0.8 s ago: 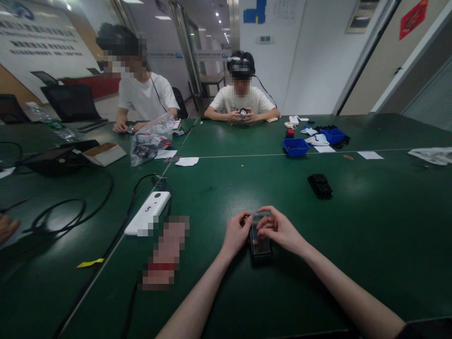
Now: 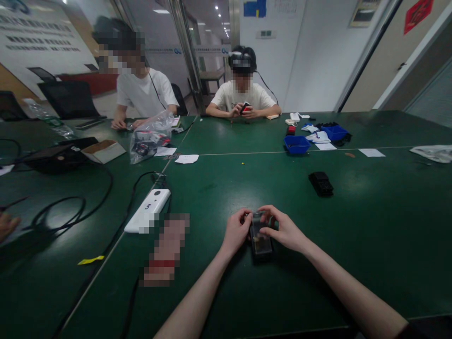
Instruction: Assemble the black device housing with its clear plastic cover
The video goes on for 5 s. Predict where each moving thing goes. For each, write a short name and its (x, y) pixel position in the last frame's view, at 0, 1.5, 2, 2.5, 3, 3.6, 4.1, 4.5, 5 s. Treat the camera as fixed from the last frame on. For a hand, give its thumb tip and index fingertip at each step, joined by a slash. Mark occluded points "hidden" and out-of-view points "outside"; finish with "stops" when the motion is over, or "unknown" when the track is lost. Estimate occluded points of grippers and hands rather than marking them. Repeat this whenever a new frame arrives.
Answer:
black device housing: (261, 238) (286, 213) (347, 209) stops
black device housing: (321, 184) (321, 184) (321, 184) (321, 184) (318, 181) (303, 183) (307, 186) (304, 189) (258, 219)
clear plastic cover: (261, 233) hidden hidden hidden hidden hidden hidden hidden (320, 186)
left hand: (254, 214)/(255, 218) (252, 211)/(249, 207) (253, 213)/(253, 212) (254, 213)/(254, 213) (254, 214)/(254, 215) (254, 214)/(255, 215) (253, 215)/(254, 216) (254, 215)/(255, 216) (246, 209)/(249, 205)
right hand: (262, 231)/(258, 213) (285, 218)/(280, 196) (338, 216)/(332, 197) (324, 203)/(330, 189) (317, 184)/(327, 175) (303, 186)/(310, 174) (306, 191)/(311, 179) (302, 194)/(306, 182) (265, 208)/(256, 217)

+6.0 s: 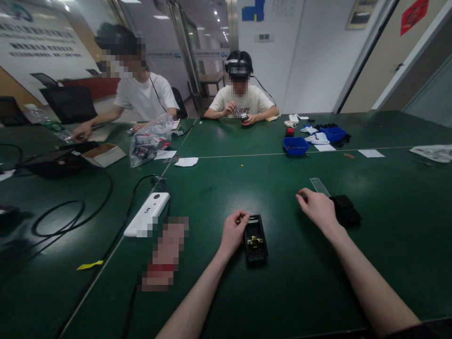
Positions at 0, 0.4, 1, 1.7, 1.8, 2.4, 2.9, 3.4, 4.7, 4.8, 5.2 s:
black device housing: (255, 239) (255, 238) (256, 238) (257, 240) (257, 240) (257, 240) (257, 241) (257, 239) (258, 239) (257, 236) (254, 230)
clear plastic cover: (319, 186) (319, 186) (318, 186) (280, 200) (275, 202) (273, 212) (260, 221) (256, 231) (257, 235) (257, 233) (254, 228)
right hand: (296, 197)/(297, 196) (327, 204)/(337, 197) (310, 194)/(318, 191) (283, 205)/(284, 202) (279, 208)/(281, 207) (274, 213)/(273, 192) (261, 221)/(264, 203) (257, 233)/(255, 212) (258, 232)/(255, 212) (258, 229)/(255, 212) (256, 226)/(251, 210)

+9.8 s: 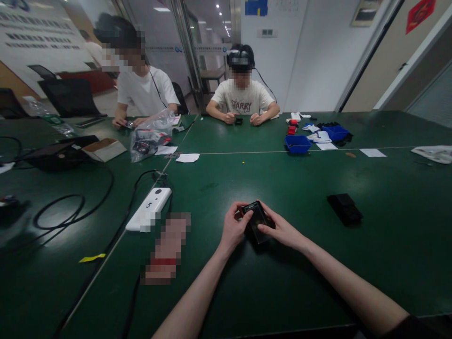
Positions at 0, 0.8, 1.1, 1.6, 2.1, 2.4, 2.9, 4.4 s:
black device housing: (345, 209) (345, 209) (345, 209) (342, 204) (296, 205) (264, 230) (261, 235) (260, 234)
black device housing: (258, 225) (313, 179) (314, 179) (317, 180) stops
clear plastic cover: (258, 223) hidden hidden hidden (341, 206) (341, 206) hidden (261, 228)
left hand: (253, 212)/(249, 207) (254, 212)/(252, 208) (254, 212)/(253, 210) (255, 213)/(254, 210) (255, 213)/(256, 210) (257, 215)/(258, 211) (254, 213)/(255, 214) (253, 214)/(255, 214)
right hand: (259, 228)/(256, 201) (317, 182)/(311, 179) (313, 187)/(310, 181) (333, 199)/(344, 191) (299, 195)/(294, 188) (269, 213)/(259, 211) (311, 197)/(312, 192) (261, 230)/(260, 209)

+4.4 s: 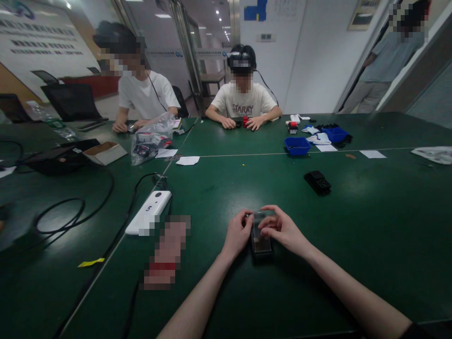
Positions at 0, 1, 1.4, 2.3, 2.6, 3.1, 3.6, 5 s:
black device housing: (261, 237) (263, 238) (264, 235) (336, 203) (352, 207) (356, 207) stops
black device housing: (318, 182) (318, 182) (318, 182) (318, 182) (318, 182) (318, 182) (317, 181) (258, 233)
clear plastic cover: (261, 232) (262, 236) (263, 232) hidden hidden hidden hidden (316, 186)
right hand: (262, 233)/(261, 211) (263, 233)/(257, 214) (263, 225)/(256, 216) (330, 209)/(320, 194) (342, 211)/(338, 197) (327, 198)/(333, 186) (317, 186)/(327, 186) (282, 204)/(279, 203)

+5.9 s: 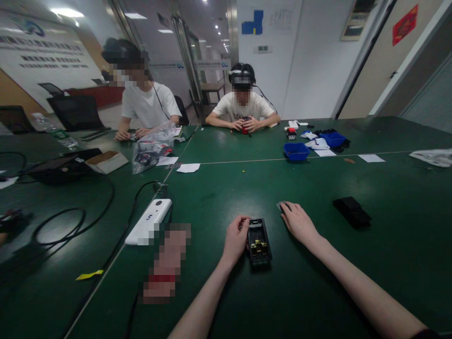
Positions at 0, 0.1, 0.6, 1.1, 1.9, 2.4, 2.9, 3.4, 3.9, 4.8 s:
black device housing: (258, 244) (259, 243) (260, 246) (260, 245) (260, 245) (260, 244) (261, 243) (259, 234) (288, 197) (318, 184)
clear plastic cover: (282, 207) (280, 210) (260, 235) (261, 236) (260, 239) (260, 242) (261, 240) (260, 232) hidden hidden
right hand: (282, 214)/(278, 204) (281, 218)/(273, 206) (264, 225)/(263, 214) (262, 225)/(259, 214) (261, 228)/(254, 218) (262, 229)/(253, 220) (262, 226)/(257, 217) (259, 233)/(256, 212) (288, 203)/(286, 185) (318, 194)/(314, 183)

